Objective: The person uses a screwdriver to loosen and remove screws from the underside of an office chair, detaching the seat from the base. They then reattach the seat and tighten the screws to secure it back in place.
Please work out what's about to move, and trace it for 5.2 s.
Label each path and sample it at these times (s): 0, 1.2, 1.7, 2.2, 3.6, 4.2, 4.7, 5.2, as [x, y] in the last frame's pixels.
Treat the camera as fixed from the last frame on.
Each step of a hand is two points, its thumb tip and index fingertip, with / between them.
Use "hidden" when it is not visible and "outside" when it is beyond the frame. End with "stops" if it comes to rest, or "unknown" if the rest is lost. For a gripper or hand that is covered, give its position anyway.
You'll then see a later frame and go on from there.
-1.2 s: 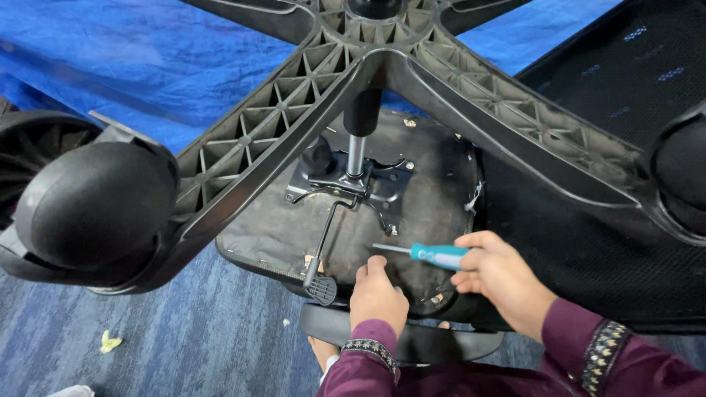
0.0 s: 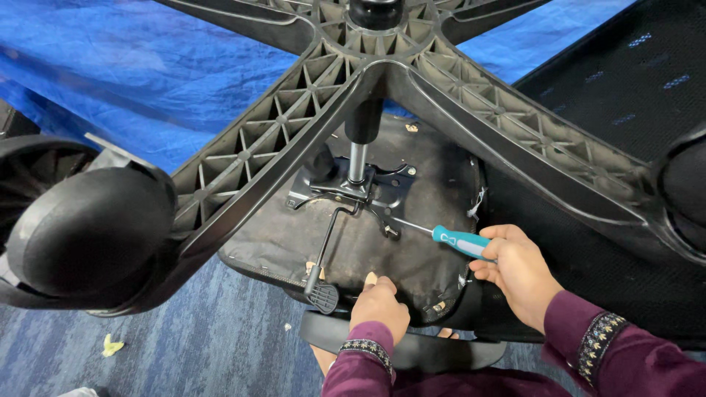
teal-handled screwdriver: [450, 237] [444, 264] [442, 271] [438, 258] [430, 295] [427, 295] [463, 246] [497, 220]
office chair seat with five-star wheeled base: [360, 149] [360, 149] [360, 149] [360, 149] [361, 152] [367, 148] stops
black mesh-back office chair with armrests: [535, 254] [535, 254] [535, 254] [535, 254] [527, 267] [532, 263] [543, 280] [546, 265]
left hand: [397, 305]/[390, 289] [424, 292]/[408, 280] [446, 272]/[431, 264] [443, 268]/[430, 252] [413, 347]/[414, 338] [404, 338]/[403, 327] [390, 332]/[388, 321] [395, 341]/[391, 329]
right hand: [488, 253]/[479, 237] [478, 288]/[463, 268] [474, 297]/[460, 276] [467, 281]/[455, 261] [437, 329]/[443, 321] [439, 321]/[446, 316] [492, 252]/[500, 248] [507, 216]/[535, 226]

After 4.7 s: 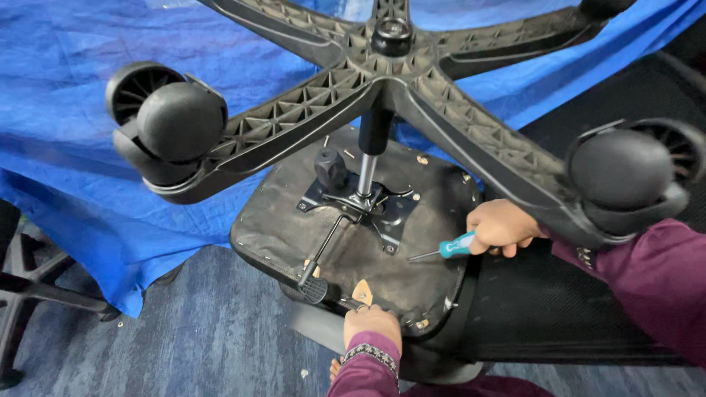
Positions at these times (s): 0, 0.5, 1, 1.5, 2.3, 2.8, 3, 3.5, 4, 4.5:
teal-handled screwdriver: [452, 248] [481, 224] [538, 255] [604, 252] [580, 229] [541, 277] [466, 328] [306, 348] [353, 260] [369, 245]
office chair seat with five-star wheeled base: [370, 158] [367, 159] [370, 164] [385, 171] [362, 166] [353, 178] [348, 190] [377, 192] [380, 165] [400, 178]
black mesh-back office chair with armrests: [524, 276] [525, 262] [541, 279] [542, 328] [443, 358] [349, 369] [304, 380] [229, 313] [228, 237] [235, 226]
left hand: [388, 333]/[386, 325] [393, 340]/[388, 330] [371, 348]/[371, 338] outside/[337, 355] [285, 363]/[282, 341] [163, 336]/[199, 321] [169, 325]/[206, 311] [272, 358]/[278, 356] [314, 328]/[312, 320] [337, 283]/[333, 267]
right hand: [477, 252]/[484, 249] [489, 220]/[513, 227] [563, 243]/[582, 250] [638, 251]/[638, 240] [629, 233]/[623, 231] [601, 282]/[585, 294] [526, 341]/[517, 353] [354, 359]/[344, 369] [360, 259]/[371, 270] [374, 253]/[389, 245]

